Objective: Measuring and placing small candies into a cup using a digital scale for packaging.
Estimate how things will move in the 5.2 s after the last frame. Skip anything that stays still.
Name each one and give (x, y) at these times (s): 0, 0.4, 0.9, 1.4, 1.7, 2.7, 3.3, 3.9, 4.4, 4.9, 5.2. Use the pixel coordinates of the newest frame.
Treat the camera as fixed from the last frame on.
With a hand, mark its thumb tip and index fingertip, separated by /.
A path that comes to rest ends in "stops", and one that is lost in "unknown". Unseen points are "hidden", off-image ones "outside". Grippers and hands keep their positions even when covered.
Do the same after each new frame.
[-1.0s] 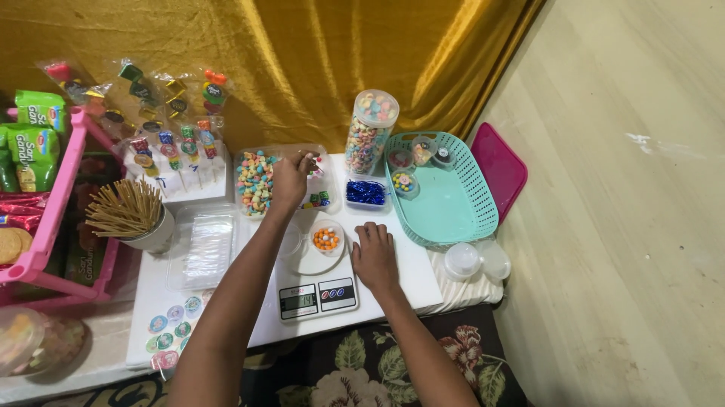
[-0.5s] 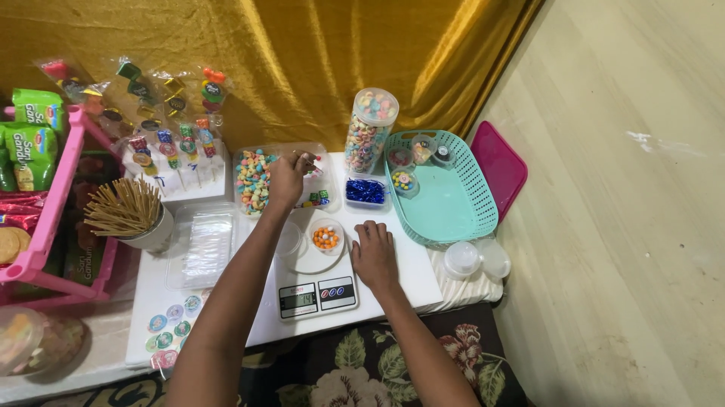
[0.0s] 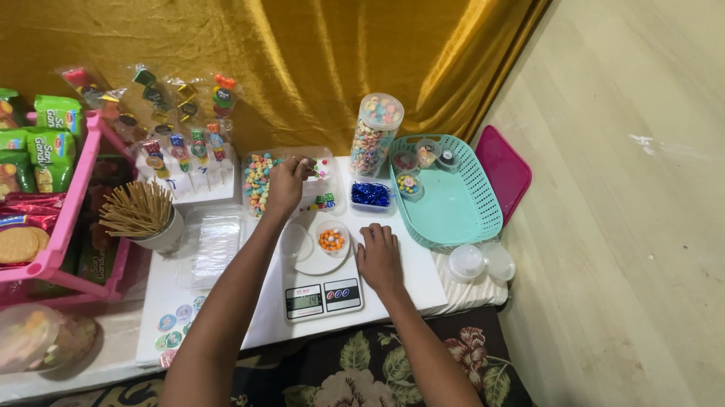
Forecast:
left hand: (309, 160)/(312, 172) (318, 160)/(325, 166) (318, 162)/(322, 172) (318, 160)/(316, 175) (320, 161)/(317, 178) (313, 162)/(317, 168) stops

